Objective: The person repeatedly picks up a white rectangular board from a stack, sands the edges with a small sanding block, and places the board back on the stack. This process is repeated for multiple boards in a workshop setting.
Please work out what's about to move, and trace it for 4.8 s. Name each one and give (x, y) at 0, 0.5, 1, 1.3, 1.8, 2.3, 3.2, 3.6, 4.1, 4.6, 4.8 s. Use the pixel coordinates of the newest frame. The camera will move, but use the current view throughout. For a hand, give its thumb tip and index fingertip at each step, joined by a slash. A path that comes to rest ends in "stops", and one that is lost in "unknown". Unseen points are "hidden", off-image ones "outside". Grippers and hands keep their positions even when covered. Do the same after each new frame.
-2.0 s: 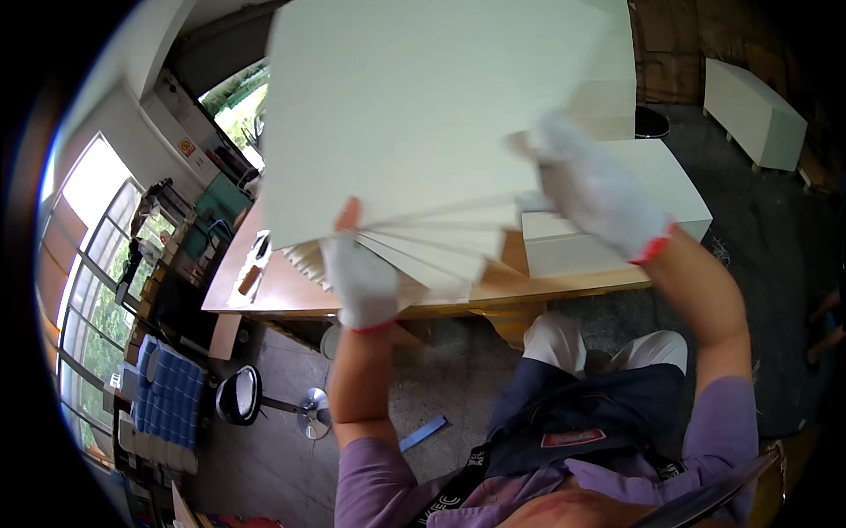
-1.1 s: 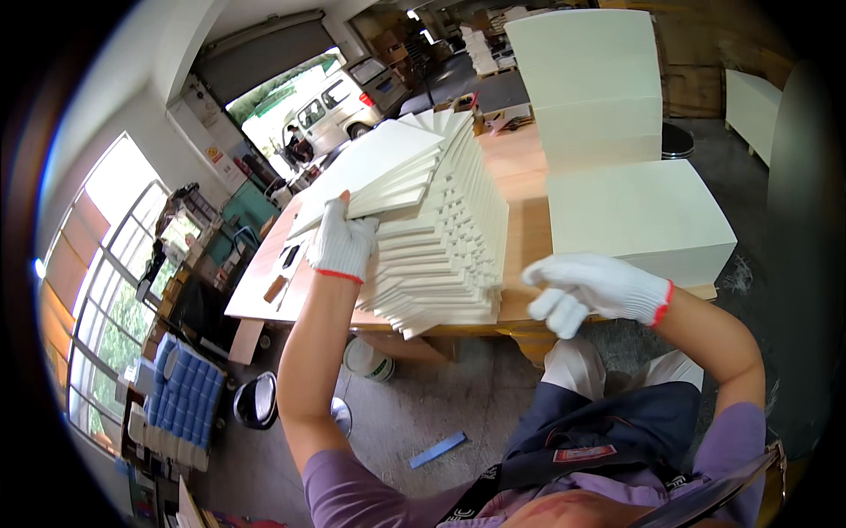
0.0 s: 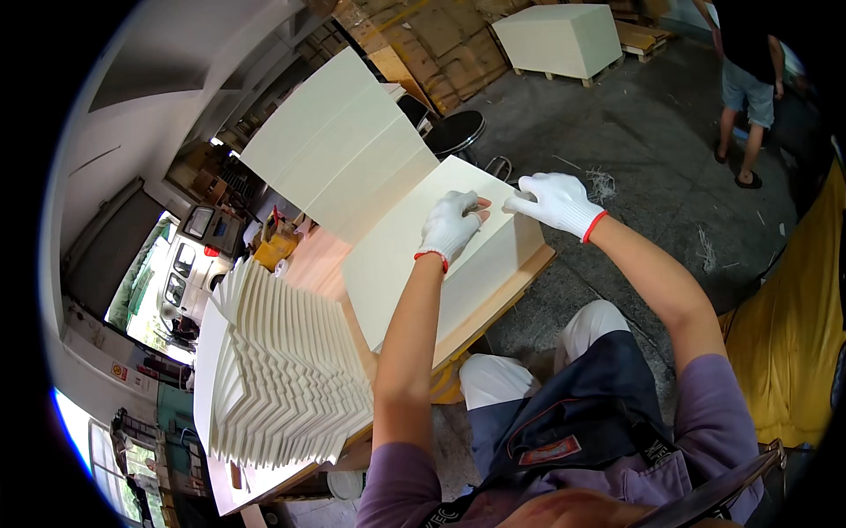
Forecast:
left hand: (484, 214)/(485, 209) (486, 215)/(489, 201) (494, 213)/(489, 191) (490, 219)/(491, 202) (484, 204)/(487, 186) (491, 213)/(491, 197) (490, 224)/(494, 197) (487, 207)/(487, 189) (497, 218)/(494, 202) (493, 215)/(488, 185) (495, 218)/(494, 197)
right hand: (511, 203)/(534, 197) (501, 170)/(513, 189) (507, 169)/(514, 189) (504, 171)/(515, 188) (504, 173)/(516, 188) (506, 172)/(517, 189) (519, 186)/(537, 195) (506, 195)/(520, 187) (508, 176)/(514, 185) stops

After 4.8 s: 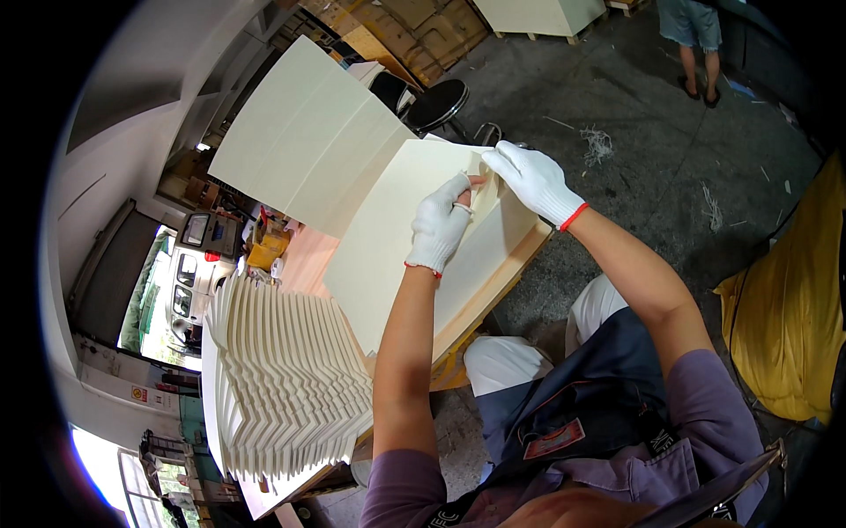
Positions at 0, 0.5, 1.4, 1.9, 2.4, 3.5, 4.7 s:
left hand: (481, 200)/(477, 177) (484, 202)/(479, 182) (467, 189)/(475, 170) (482, 199)/(481, 183) (485, 205)/(487, 174) (481, 198)/(477, 177) (486, 203)/(479, 183)
right hand: (491, 155)/(500, 161) (492, 155)/(499, 159) (498, 178)/(521, 174) (490, 153)/(501, 164) (502, 157)/(512, 160) (490, 156)/(497, 163) (491, 158)/(497, 162)

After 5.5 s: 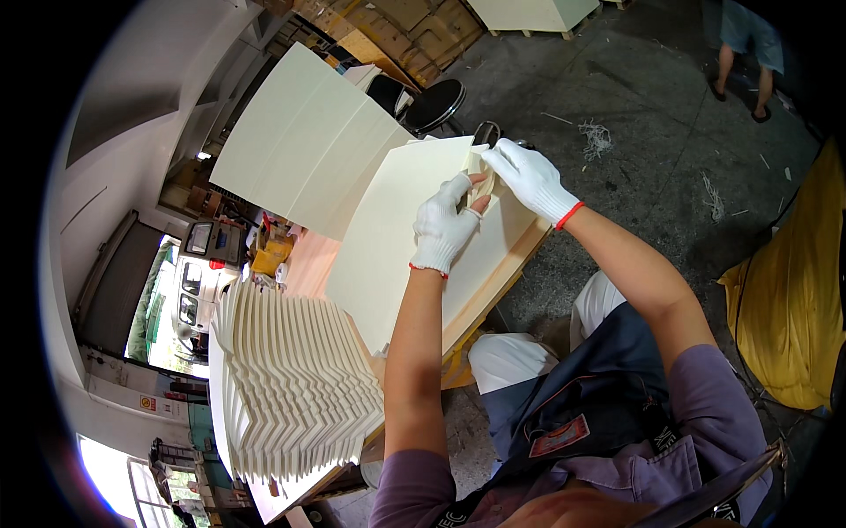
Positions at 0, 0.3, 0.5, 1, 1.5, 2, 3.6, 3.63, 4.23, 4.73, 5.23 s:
left hand: (487, 200)/(479, 179) (485, 201)/(481, 178) (485, 206)/(488, 174) (475, 193)/(470, 177) (483, 198)/(476, 179) (479, 193)/(478, 172) (484, 198)/(481, 183) (485, 198)/(481, 182) (473, 191)/(477, 175) (487, 201)/(485, 178) (466, 252)/(459, 230)
right hand: (488, 154)/(501, 161) (489, 153)/(500, 159) (507, 147)/(521, 161) (499, 177)/(515, 167) (488, 156)/(495, 162) (488, 156)/(496, 162) (491, 155)/(502, 164) (491, 155)/(502, 165) (489, 156)/(502, 167) (492, 156)/(505, 164) (452, 197)/(444, 205)

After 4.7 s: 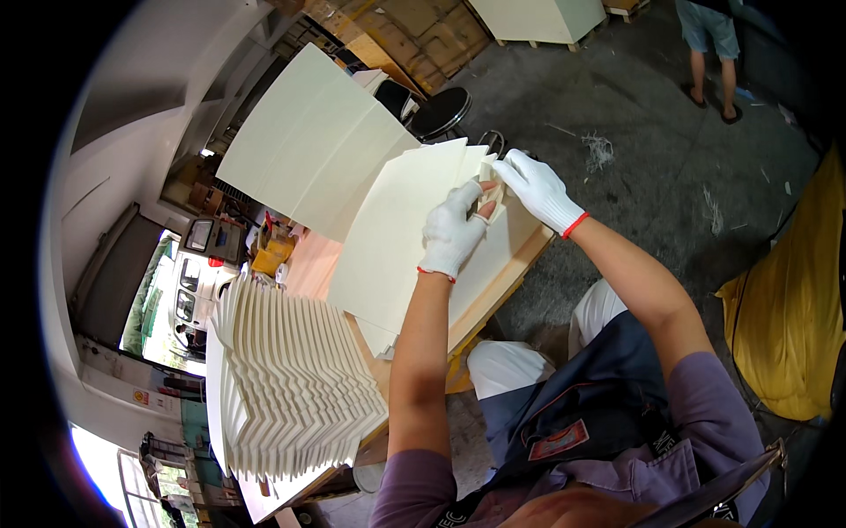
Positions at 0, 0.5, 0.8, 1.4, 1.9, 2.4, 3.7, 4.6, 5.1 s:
fanned bunch of white sheets: (402, 238) (404, 240) (415, 232) (418, 303) (169, 359) (214, 372) stops
fanned bunch of white sheets: hidden hidden hidden hidden (333, 333) (333, 333) (402, 248) stops
left hand: (490, 208)/(490, 185) (470, 257)/(464, 236) (427, 337)/(435, 315) (400, 399)/(390, 375) (190, 411)/(188, 400) (207, 406)/(206, 400) (479, 210)/(479, 193) (486, 212)/(483, 193) (477, 206)/(478, 186)
right hand: (498, 164)/(510, 173) (457, 203)/(449, 211) (460, 220)/(453, 212) (530, 245)/(510, 232) (191, 363)/(204, 360) (334, 401)/(346, 411) (481, 164)/(500, 177) (492, 162)/(504, 174) (490, 166)/(503, 175)

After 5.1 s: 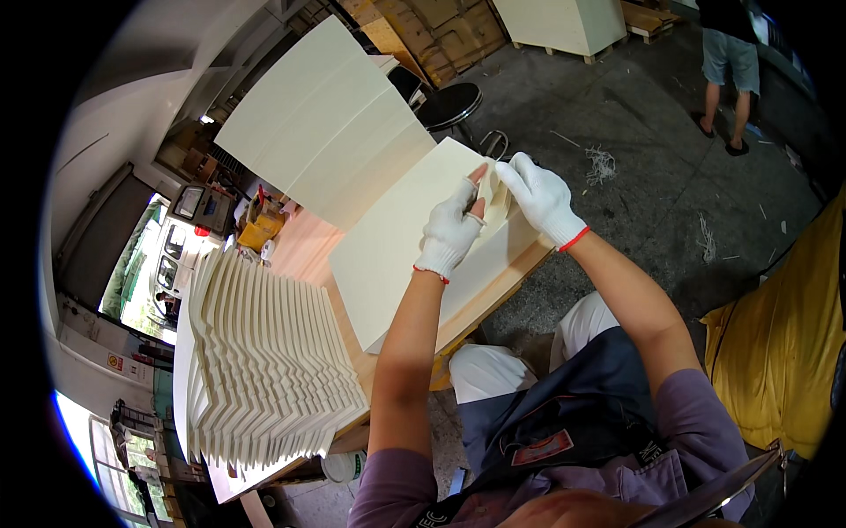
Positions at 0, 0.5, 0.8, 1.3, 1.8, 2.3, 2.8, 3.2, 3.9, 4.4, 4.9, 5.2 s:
left hand: (485, 204)/(488, 185) (495, 212)/(489, 194) (483, 203)/(489, 188) (496, 217)/(495, 191) (487, 202)/(490, 179) (498, 211)/(493, 190) (496, 212)/(496, 193) (490, 201)/(490, 182) (488, 204)/(493, 189) (499, 216)/(498, 191) (491, 210)/(492, 187) (489, 205)/(490, 186)
right hand: (504, 166)/(515, 177) (506, 165)/(516, 174) (505, 166)/(515, 175) (513, 164)/(521, 174) (512, 192)/(527, 180) (510, 167)/(518, 179) (511, 167)/(518, 179) (508, 169)/(518, 181) (510, 168)/(521, 181) (513, 168)/(521, 180) (516, 197)/(532, 186) (504, 175)/(511, 178)

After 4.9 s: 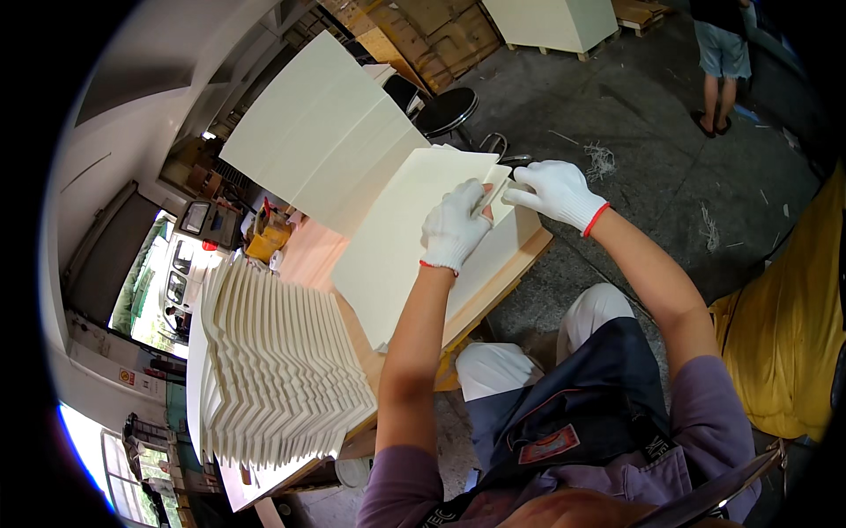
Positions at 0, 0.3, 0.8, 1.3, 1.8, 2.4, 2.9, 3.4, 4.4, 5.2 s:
right hand: (509, 196)/(525, 184) (496, 175)/(504, 178) (503, 168)/(512, 180) (503, 169)/(511, 179) (503, 169)/(513, 181) (504, 170)/(514, 181) (520, 177)/(533, 182) (498, 184)/(503, 181) (504, 174)/(509, 180) (503, 174)/(514, 183)

